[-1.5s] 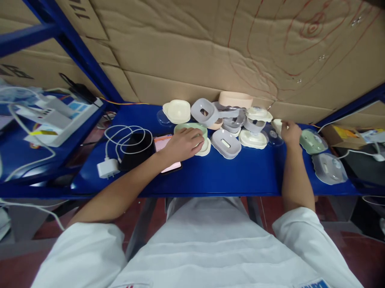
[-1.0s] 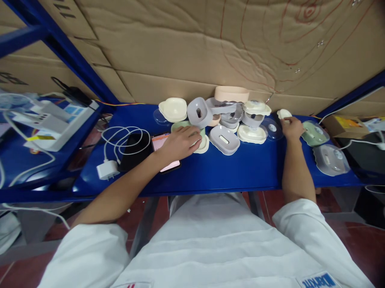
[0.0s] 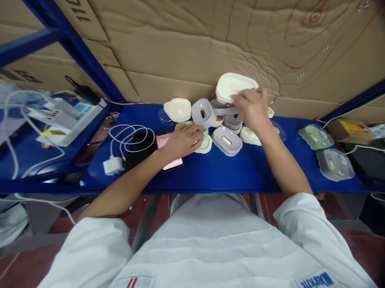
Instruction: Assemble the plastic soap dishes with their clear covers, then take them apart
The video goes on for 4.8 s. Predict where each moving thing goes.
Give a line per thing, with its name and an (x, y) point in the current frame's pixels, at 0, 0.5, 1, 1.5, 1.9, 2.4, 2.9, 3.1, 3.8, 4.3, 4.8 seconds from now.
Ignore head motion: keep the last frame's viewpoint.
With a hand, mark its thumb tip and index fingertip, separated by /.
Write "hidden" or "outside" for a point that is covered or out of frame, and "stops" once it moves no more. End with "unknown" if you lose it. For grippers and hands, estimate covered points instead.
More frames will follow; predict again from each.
cream soap dish base: (236, 86) (200, 100) stops
green slotted soap tray: (316, 138) (316, 138) (313, 133) (294, 130) (283, 105) (211, 129) (208, 126) (219, 144) (241, 121) (233, 130) (231, 131)
clear soap dish cover: (317, 136) (317, 136) (315, 133) (296, 129) (289, 102) (239, 129) (236, 135) (234, 137) (227, 145) stops
cream soap dish base: hidden hidden hidden hidden hidden (211, 131) (207, 128) (218, 147) (211, 134) (204, 126) (228, 126)
left hand: (201, 139)/(202, 140) (198, 134)/(202, 129) (197, 133)/(200, 130) (198, 134)/(200, 132) (210, 142)/(206, 116) (208, 149)/(199, 109) (207, 146)/(195, 107) (217, 167)/(212, 123) (213, 157)/(199, 114) (209, 145)/(196, 114) (214, 152)/(211, 124)
right hand: (235, 101)/(231, 99) (225, 95)/(219, 93) (302, 127)/(307, 126) (287, 135)/(299, 125) (274, 124)/(298, 101) (238, 147)/(238, 119) (230, 152)/(233, 124) (223, 168)/(217, 145) (250, 138)/(242, 129) (233, 143)/(232, 126) (235, 143)/(230, 137)

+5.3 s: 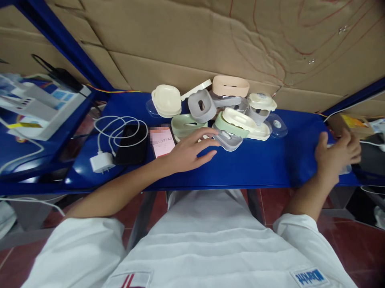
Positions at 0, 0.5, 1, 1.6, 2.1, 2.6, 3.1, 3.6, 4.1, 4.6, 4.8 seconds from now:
grey slotted soap tray: (338, 158) (311, 148) (215, 130) (201, 112) (202, 104) (228, 78) (232, 78) stops
clear soap dish cover: (340, 157) (313, 146) (216, 125) (237, 82) (260, 92) stops
cream soap dish base: hidden hidden (216, 132) (201, 114) (200, 120) (191, 107) (194, 110) (244, 75) (222, 160) (221, 161) (220, 170)
left hand: (214, 152)/(220, 148) (219, 160)/(227, 153) (216, 155)/(203, 103) (203, 132)/(186, 94) (201, 134)/(180, 86) (194, 119)/(172, 89) (191, 121)/(179, 91) (202, 129)/(198, 108) (214, 183)/(217, 178) (214, 182)/(218, 176) (213, 181)/(216, 180)
right hand: (310, 133)/(330, 132) (305, 147)/(319, 143) (220, 147)/(213, 126) (233, 84)/(233, 69) (209, 109)/(203, 109) (224, 84)/(223, 77) (206, 121)/(198, 114) (245, 94)/(241, 86) (227, 180)/(221, 168) (270, 138)/(273, 125) (261, 138)/(261, 123)

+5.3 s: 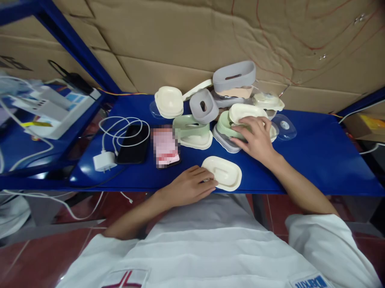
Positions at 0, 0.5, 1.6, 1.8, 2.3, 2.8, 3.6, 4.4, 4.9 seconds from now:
green slotted soap tray: (230, 126) (243, 115) (261, 126) (229, 160) (216, 162) (217, 163) (218, 166) (213, 164) (213, 164)
clear soap dish cover: (227, 142) (227, 142) (227, 142) (227, 142) (227, 142) (229, 135) (220, 163) (215, 162) (215, 162)
cream soap dish base: (248, 114) hidden (268, 163) stops
cream soap dish base: (221, 173) (222, 173) (222, 173) (209, 168) (216, 165) (217, 164) hidden hidden hidden
left hand: (214, 187)/(216, 186) (208, 178)/(210, 172) (208, 184)/(212, 182) (207, 181)/(215, 174) (206, 178)/(213, 173) (208, 179)/(212, 175) (206, 178)/(213, 163) (205, 175)/(211, 164) (204, 175)/(211, 164)
right hand: (232, 138)/(233, 129) (255, 123)/(255, 117) (269, 142)/(270, 130) (231, 178)/(229, 167) (217, 181)/(209, 174) (230, 150)/(237, 130) (234, 176)/(232, 162) (230, 174)/(225, 159) (230, 175)/(225, 159)

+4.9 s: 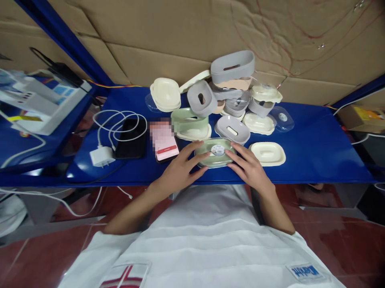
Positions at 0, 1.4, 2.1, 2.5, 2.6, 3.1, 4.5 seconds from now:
green slotted soap tray: (214, 154) (295, 144) stops
clear soap dish cover: (216, 151) (299, 142) (302, 142) stops
green slotted soap tray: (189, 120) (189, 120) (189, 120) (197, 124) (204, 130) (216, 155) (219, 158)
cream soap dish base: (194, 133) (199, 138) (213, 159) (213, 159) (214, 159) (216, 156) (218, 159)
left hand: (205, 166)/(211, 155) (210, 165)/(212, 151) (207, 171)/(212, 167) (209, 173)/(212, 167) (207, 171)/(214, 164) (208, 168)/(212, 164) (208, 173)/(213, 167)
right hand: (230, 166)/(225, 150) (277, 153)/(289, 140) (216, 144)/(205, 134) (206, 132)/(207, 129) (214, 139)/(214, 134) (224, 172)/(217, 165) (274, 126)/(282, 116)

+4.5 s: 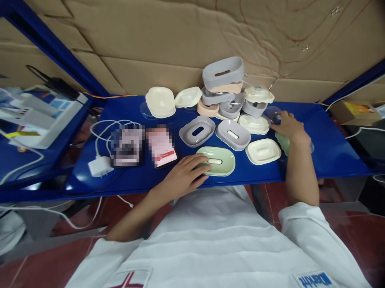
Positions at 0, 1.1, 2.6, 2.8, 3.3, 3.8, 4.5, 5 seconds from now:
cream soap dish base: (263, 151) (263, 151) (263, 151) (263, 151) (256, 157) (242, 159) (218, 166) (213, 159)
green slotted soap tray: (215, 161) (209, 162) (321, 136) (317, 135) (316, 138) stops
clear soap dish cover: (274, 115) (227, 150) (323, 133) (319, 132) (319, 135) stops
grey slotted soap tray: (197, 131) (197, 131) (195, 132) (198, 141) (207, 158) (218, 178) (217, 161) (212, 157)
left hand: (206, 176)/(211, 170) (207, 175)/(208, 163) (206, 170)/(209, 153) (203, 168)/(210, 157) (191, 164)/(190, 158) unknown
right hand: (269, 125)/(276, 115) (239, 162)/(240, 152) (315, 141)/(331, 132) (312, 142)/(323, 133) (245, 168)/(242, 161) (230, 189)/(222, 183) (221, 179)/(216, 166) (221, 175)/(211, 165)

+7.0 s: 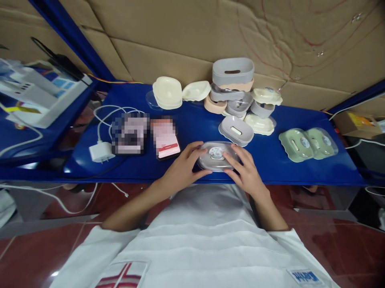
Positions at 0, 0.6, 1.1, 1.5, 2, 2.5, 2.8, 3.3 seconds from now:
clear soap dish cover: (217, 154) (217, 155) (306, 110) (297, 113) stops
grey slotted soap tray: (217, 157) (217, 158) (305, 112) (295, 115) stops
grey slotted soap tray: (236, 130) (236, 130) (236, 130) (236, 130) (223, 141) (260, 142) (222, 154) (220, 156)
cream soap dish base: (236, 130) (236, 130) (236, 130) (236, 130) (221, 156) (221, 159) (218, 163) (219, 157)
left hand: (210, 171)/(209, 151) (209, 171)/(210, 148) (210, 178)/(219, 163) (210, 178)/(217, 165) (209, 175)/(221, 160) (210, 174)/(216, 166) (210, 172)/(218, 156) (210, 171)/(215, 164)
right hand: (225, 170)/(224, 154) (224, 172)/(226, 154) (301, 118)/(319, 108) (269, 121)/(273, 114) (232, 151)/(224, 143) (254, 154)/(254, 144) (232, 168)/(224, 160) (257, 133)/(263, 119)

